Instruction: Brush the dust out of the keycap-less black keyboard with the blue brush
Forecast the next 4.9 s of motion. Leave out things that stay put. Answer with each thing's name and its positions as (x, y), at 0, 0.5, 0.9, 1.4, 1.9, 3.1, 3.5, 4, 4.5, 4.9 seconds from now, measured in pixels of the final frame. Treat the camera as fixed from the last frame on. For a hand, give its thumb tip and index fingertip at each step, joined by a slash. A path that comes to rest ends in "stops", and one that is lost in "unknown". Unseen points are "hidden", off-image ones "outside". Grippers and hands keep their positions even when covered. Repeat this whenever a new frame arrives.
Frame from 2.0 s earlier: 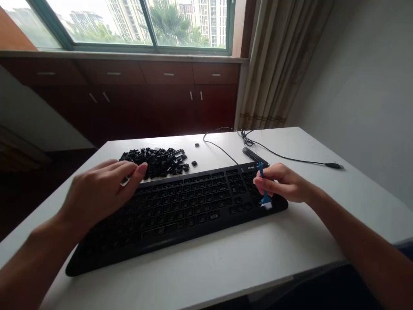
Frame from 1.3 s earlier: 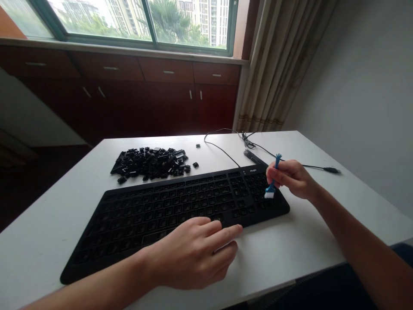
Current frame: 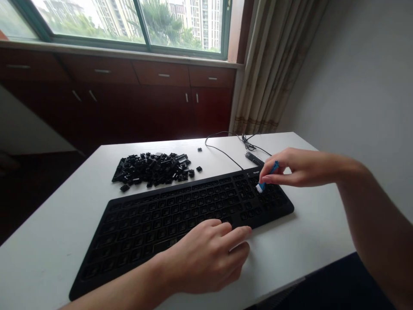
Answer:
small blue brush with white bristles: (268, 176) (276, 160) (269, 169) (281, 183) (283, 176) (273, 195) (307, 184) (309, 190) (322, 187) (314, 190)
left hand: (240, 260)/(239, 254) (240, 255)/(244, 248) (241, 253)/(247, 248) (243, 253)/(248, 250) (242, 256)/(244, 250) (241, 256)/(246, 250) (241, 256)/(245, 250) (242, 254)/(246, 251) (242, 258)/(244, 253) (242, 258)/(243, 254)
right hand: (268, 184)/(263, 185) (277, 156)/(270, 159) (266, 170)/(263, 172) (275, 179)/(272, 185) (279, 169)/(280, 179) (278, 188)/(273, 198) (304, 181)/(305, 189) (308, 192)/(307, 189) (314, 196)/(311, 198) (314, 190)/(307, 192)

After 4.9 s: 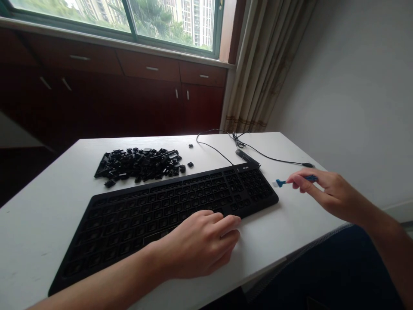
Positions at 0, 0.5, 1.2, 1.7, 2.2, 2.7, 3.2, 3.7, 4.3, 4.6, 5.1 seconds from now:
small blue brush with white bristles: (295, 181) (286, 176) (283, 178) (281, 182) (280, 180) (283, 184) (280, 179) (289, 174) (289, 176) (282, 183) (285, 181)
right hand: (295, 180)/(289, 183) (284, 179)/(281, 181) (285, 177)/(283, 184) (278, 175)/(281, 189) (276, 174)/(279, 186) (281, 181)/(282, 188) (280, 180)/(278, 184) (288, 173)/(284, 182) (287, 171)/(283, 184) (280, 177)/(278, 188) (281, 172)/(279, 184)

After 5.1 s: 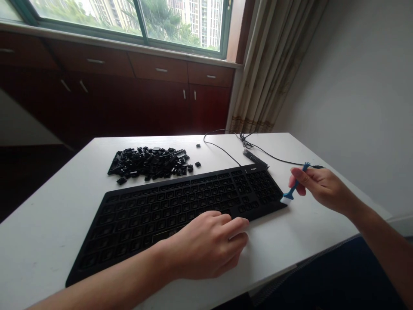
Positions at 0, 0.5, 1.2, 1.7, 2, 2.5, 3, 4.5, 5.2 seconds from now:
small blue brush with white bristles: (296, 184) (292, 170) (282, 159) (274, 155) (262, 158) (267, 156) (266, 159) (277, 158) (266, 162)
right hand: (292, 174)/(289, 187) (291, 162)/(286, 174) (283, 149)/(277, 163) (278, 152)/(268, 157) (264, 160)/(259, 160) (271, 153)/(263, 156) (270, 158)/(261, 160) (279, 154)/(273, 163) (272, 159)/(265, 164)

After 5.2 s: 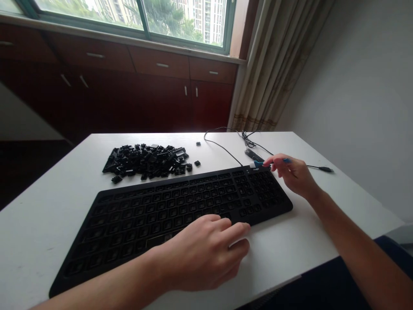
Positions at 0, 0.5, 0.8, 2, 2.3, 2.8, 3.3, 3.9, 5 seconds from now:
small blue brush with white bristles: (270, 163) (269, 166) (276, 167) (267, 175) (271, 171) (273, 158) (258, 183) (264, 171) (262, 176)
right hand: (277, 160)/(268, 165) (276, 158)/(266, 168) (280, 158)/(273, 170) (269, 166)/(263, 173) (277, 162)/(265, 173) (276, 159)/(268, 160) (261, 176)/(256, 183) (262, 175)/(258, 177) (266, 170)/(260, 176)

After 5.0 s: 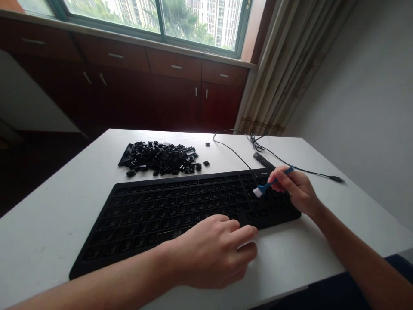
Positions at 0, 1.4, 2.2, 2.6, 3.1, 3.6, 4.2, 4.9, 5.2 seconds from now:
small blue brush with white bristles: (273, 181) (276, 182) (280, 178) (282, 172) (270, 183) (282, 193) (285, 189) (282, 195) (286, 169)
right hand: (277, 175)/(270, 180) (277, 172)/(271, 182) (281, 165)/(275, 180) (282, 169)/(272, 172) (272, 181)/(265, 182) (278, 180)/(273, 196) (282, 174)/(275, 190) (277, 179)/(268, 187) (284, 168)/(275, 166)

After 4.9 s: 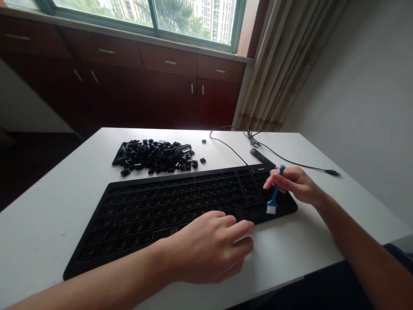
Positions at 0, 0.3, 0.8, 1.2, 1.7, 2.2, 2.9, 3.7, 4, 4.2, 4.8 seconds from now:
small blue brush with white bristles: (277, 189) (280, 163) (285, 156) (285, 155) (279, 154) (284, 160) (282, 162) (285, 163) (282, 161) (274, 162) (277, 158)
right hand: (272, 174)/(263, 182) (278, 162)/(270, 161) (285, 155)/(275, 155) (283, 154)/(277, 152) (279, 158)/(273, 156) (282, 155)/(281, 165) (280, 157)/(278, 168) (283, 156)/(279, 167) (282, 158)/(276, 161) (278, 161)/(270, 162) (277, 161)/(273, 159)

